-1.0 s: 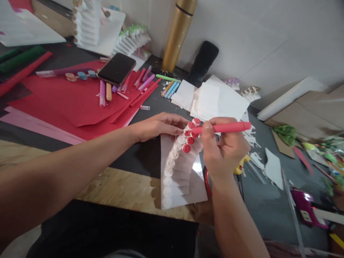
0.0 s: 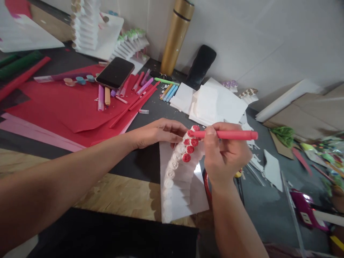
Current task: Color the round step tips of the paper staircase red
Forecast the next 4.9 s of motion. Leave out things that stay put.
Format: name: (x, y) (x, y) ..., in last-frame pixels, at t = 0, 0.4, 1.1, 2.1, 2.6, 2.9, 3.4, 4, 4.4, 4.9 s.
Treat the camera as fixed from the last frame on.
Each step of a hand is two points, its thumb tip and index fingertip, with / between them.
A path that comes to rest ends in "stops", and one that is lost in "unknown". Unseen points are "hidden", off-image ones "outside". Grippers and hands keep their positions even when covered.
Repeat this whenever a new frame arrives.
red marker pen: (223, 135) (230, 132) (235, 129) (221, 137) (217, 140) (215, 142) stops
right hand: (210, 130)/(207, 133) (218, 127)/(214, 131) (225, 124)/(220, 128) (206, 134)/(205, 136) (202, 136)/(202, 138) (199, 138)/(200, 138) stops

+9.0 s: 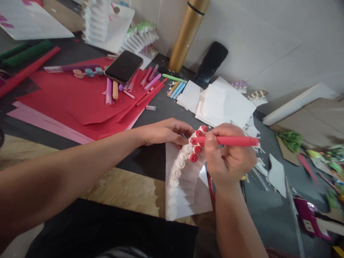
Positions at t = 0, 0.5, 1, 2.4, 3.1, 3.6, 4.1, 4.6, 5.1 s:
right hand: (209, 138)/(208, 138) (209, 138)/(208, 139) (211, 136)/(209, 136) (214, 134)/(212, 136) (216, 133)/(213, 136) (214, 136)/(213, 137) (213, 136)/(213, 137) stops

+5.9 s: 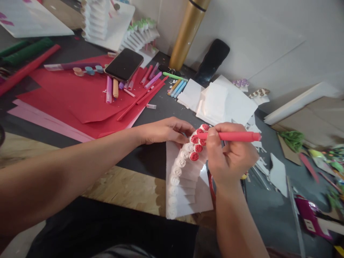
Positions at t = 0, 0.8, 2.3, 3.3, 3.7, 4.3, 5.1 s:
red marker pen: (228, 136) (228, 137) (226, 141) (227, 142) (234, 142) (226, 143) (227, 144)
right hand: (211, 133)/(210, 132) (210, 134)/(209, 133) (208, 138)/(208, 139) (208, 138)/(206, 139) (214, 137)/(212, 139) (208, 138)/(207, 139) (207, 140)/(207, 141)

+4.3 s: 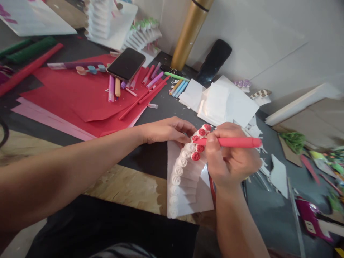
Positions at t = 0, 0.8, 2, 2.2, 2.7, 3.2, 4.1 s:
red marker pen: (228, 143) (229, 144) (222, 154) (225, 154) (212, 164) (240, 144) (228, 137)
right hand: (210, 138)/(209, 139) (210, 140)/(209, 140) (204, 143)/(206, 146) (204, 144)/(207, 145) (200, 146)/(200, 149) (223, 137)/(220, 141) (213, 133)/(211, 133)

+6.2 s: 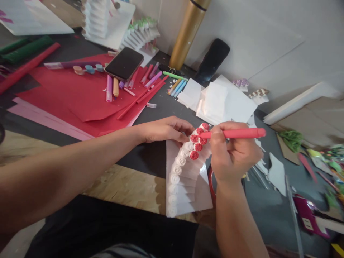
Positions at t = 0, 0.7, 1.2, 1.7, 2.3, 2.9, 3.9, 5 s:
red marker pen: (231, 134) (257, 130) (259, 127) (259, 126) (265, 127) (282, 127) (261, 125) (224, 130)
white paper staircase model: (188, 171) (190, 172) (190, 168) (191, 166) (175, 148) (177, 143) (189, 149) (189, 150)
left hand: (191, 143)/(200, 141) (189, 146)/(207, 130) (187, 140)/(207, 124) (188, 144)/(207, 125) (186, 125)/(197, 112) (186, 120)/(192, 110) (194, 125)/(197, 113) (191, 126)/(198, 117)
right hand: (216, 131)/(213, 132) (246, 125)/(240, 128) (250, 122)/(245, 125) (250, 120)/(244, 124) (260, 120)/(253, 124) (280, 120)/(276, 110) (263, 121)/(258, 118) (217, 126)/(217, 127)

